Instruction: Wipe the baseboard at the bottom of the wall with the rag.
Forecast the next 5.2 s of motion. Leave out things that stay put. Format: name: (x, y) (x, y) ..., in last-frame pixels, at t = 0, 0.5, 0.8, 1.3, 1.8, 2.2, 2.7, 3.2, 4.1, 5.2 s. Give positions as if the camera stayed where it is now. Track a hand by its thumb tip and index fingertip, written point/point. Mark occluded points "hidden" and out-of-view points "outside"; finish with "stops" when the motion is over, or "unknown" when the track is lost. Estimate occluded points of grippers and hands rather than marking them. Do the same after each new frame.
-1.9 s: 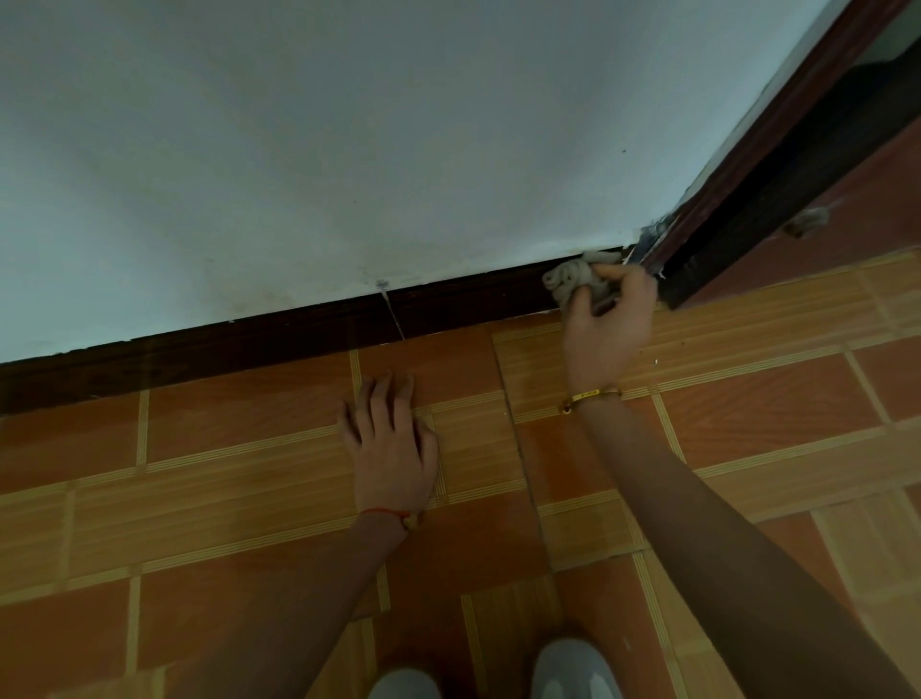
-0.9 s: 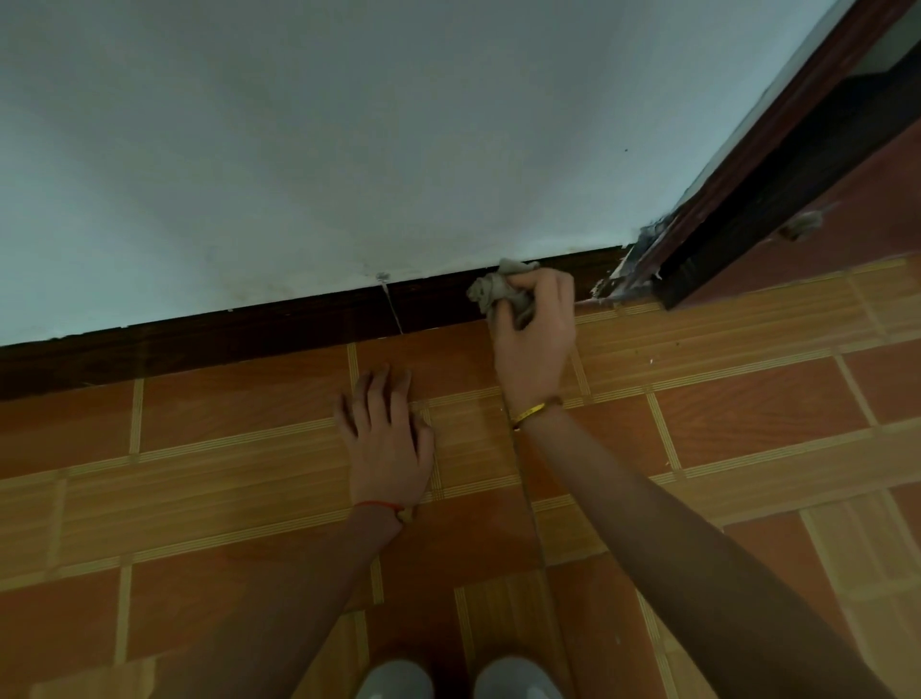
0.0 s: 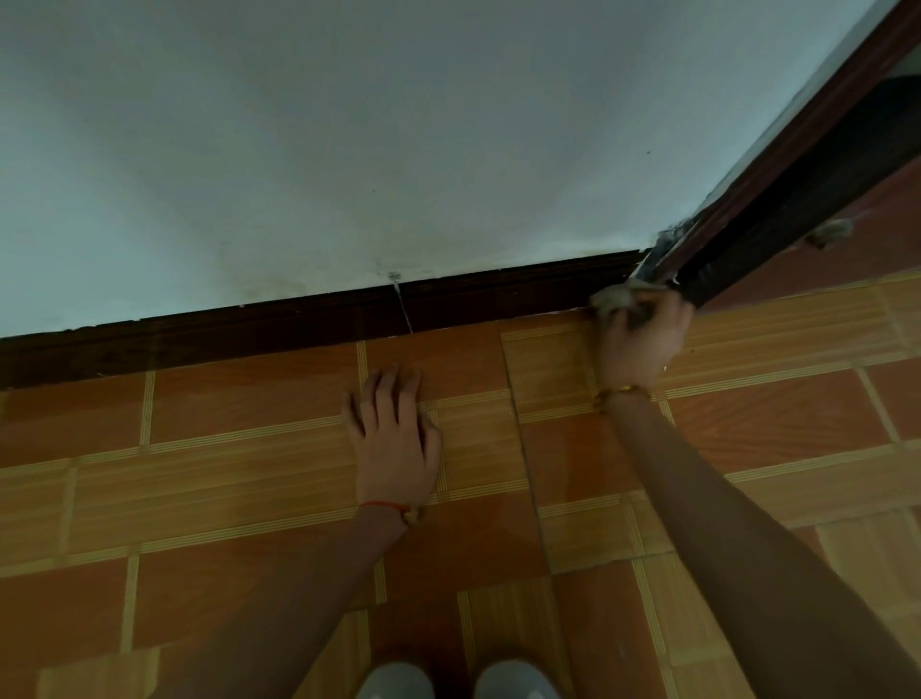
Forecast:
gray rag: (622, 301) (587, 306) (548, 315) (546, 315) (481, 327) (401, 342) (465, 301) (455, 301) (337, 312) (420, 333)
left hand: (423, 416)/(410, 380) (425, 418)/(410, 380) (424, 418)/(411, 381) (380, 438)/(370, 396) (316, 449)/(307, 408) (298, 451)/(283, 409) (300, 453)/(284, 413) (299, 454)/(283, 412) (296, 454)/(285, 412) (231, 489)/(219, 449)
right hand: (627, 317)/(640, 299) (593, 319)/(603, 301) (552, 332)/(560, 309) (555, 331)/(561, 306) (494, 342)/(493, 316) (408, 356)/(404, 331) (470, 312)/(481, 298) (458, 306)/(469, 292) (347, 322)/(350, 313) (421, 341)/(430, 324)

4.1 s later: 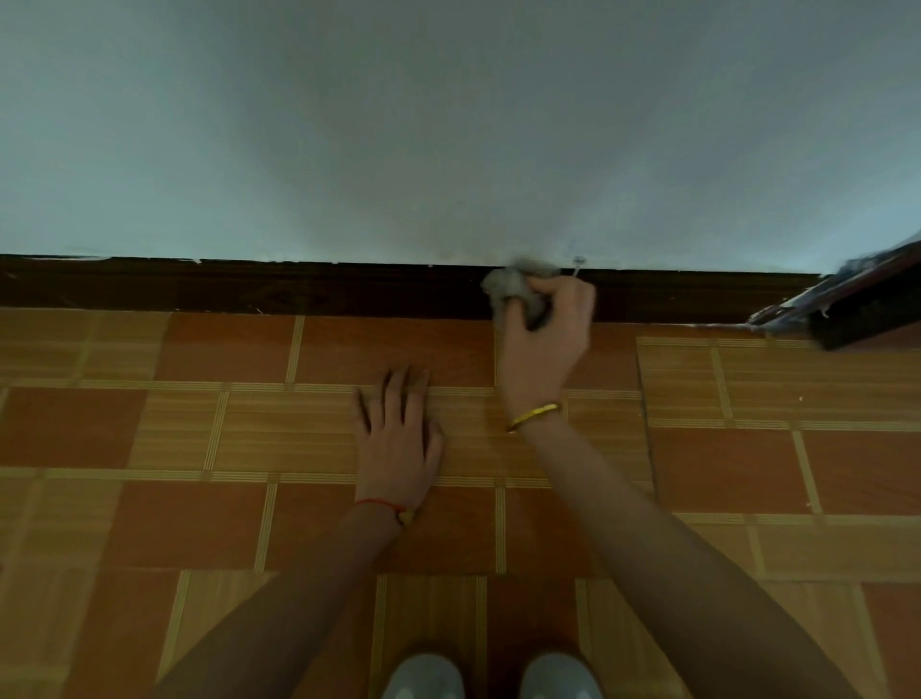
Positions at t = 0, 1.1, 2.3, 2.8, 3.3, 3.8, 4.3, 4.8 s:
gray rag: (517, 290) (570, 324) (458, 301) (445, 296) (485, 298) (617, 299) (637, 317) (625, 326)
left hand: (430, 419)/(420, 378) (369, 440)/(356, 401) (368, 444)/(358, 400) (368, 444)/(358, 400) (368, 444)/(358, 400) (367, 446)/(357, 403) (434, 421)/(424, 383) (456, 410)/(446, 377)
right hand: (521, 301)/(532, 292) (569, 333)/(582, 317) (462, 308)/(471, 302) (451, 299)/(461, 292) (493, 304)/(501, 297) (618, 310)/(636, 296) (642, 329)/(656, 316) (634, 342)/(643, 323)

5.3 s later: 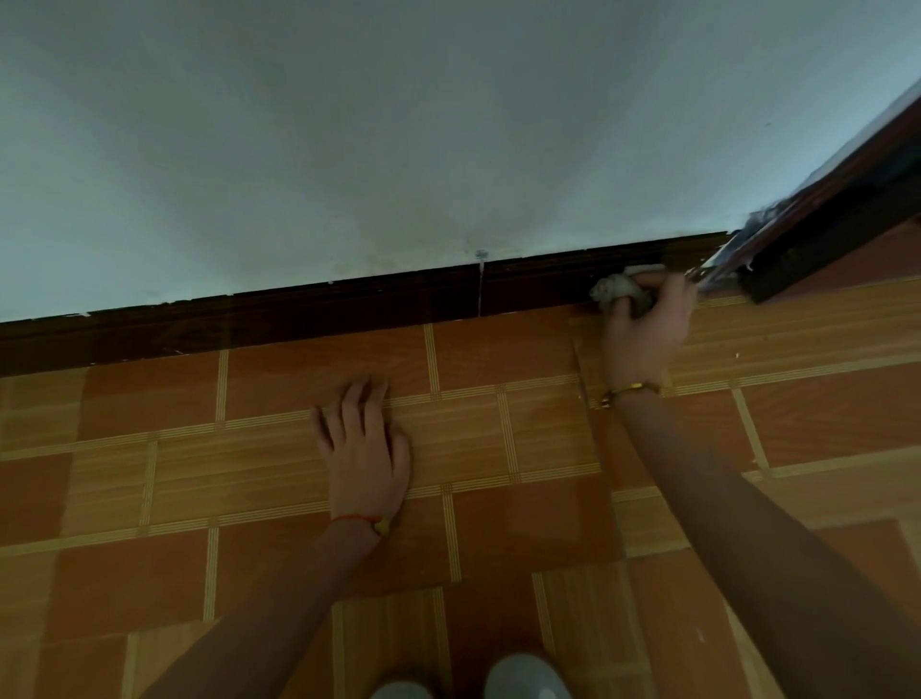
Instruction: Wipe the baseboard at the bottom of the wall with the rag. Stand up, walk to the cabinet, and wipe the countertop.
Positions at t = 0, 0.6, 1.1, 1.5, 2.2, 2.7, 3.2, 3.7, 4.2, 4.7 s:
gray rag: (622, 291) (610, 313) (598, 303) hidden hidden hidden hidden hidden hidden hidden
left hand: (391, 425)/(379, 388) (394, 427)/(384, 393) (341, 424)/(345, 371) unknown
right hand: (627, 304)/(639, 287) (614, 325)/(629, 299) (605, 318)/(602, 265) unknown

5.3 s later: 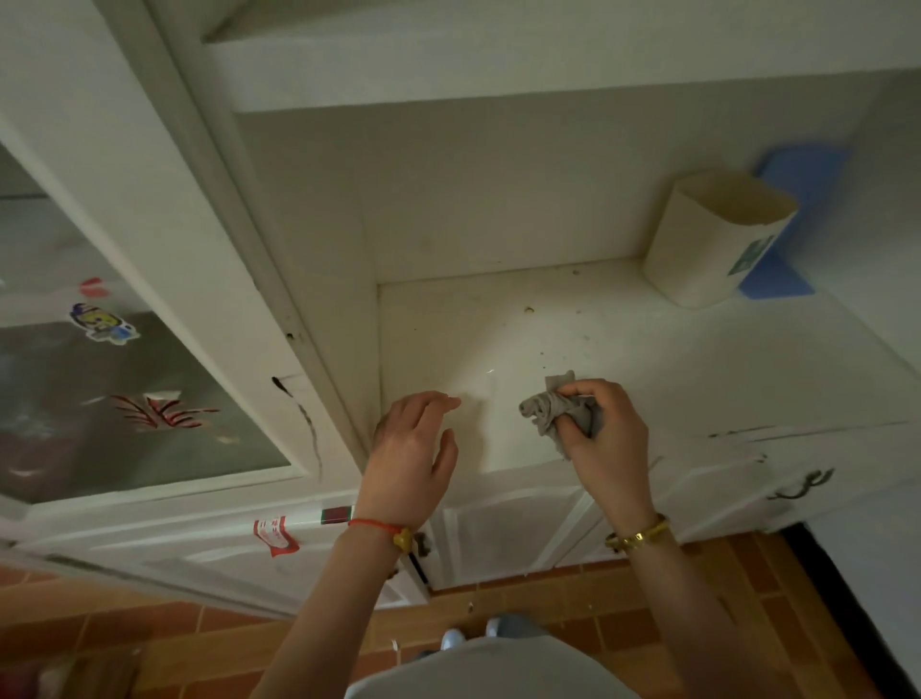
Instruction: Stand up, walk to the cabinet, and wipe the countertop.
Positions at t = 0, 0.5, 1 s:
gray rag: (557, 409) (466, 300) (391, 275)
right hand: (560, 416)/(565, 392) (474, 311)/(470, 288) (406, 286)/(398, 273)

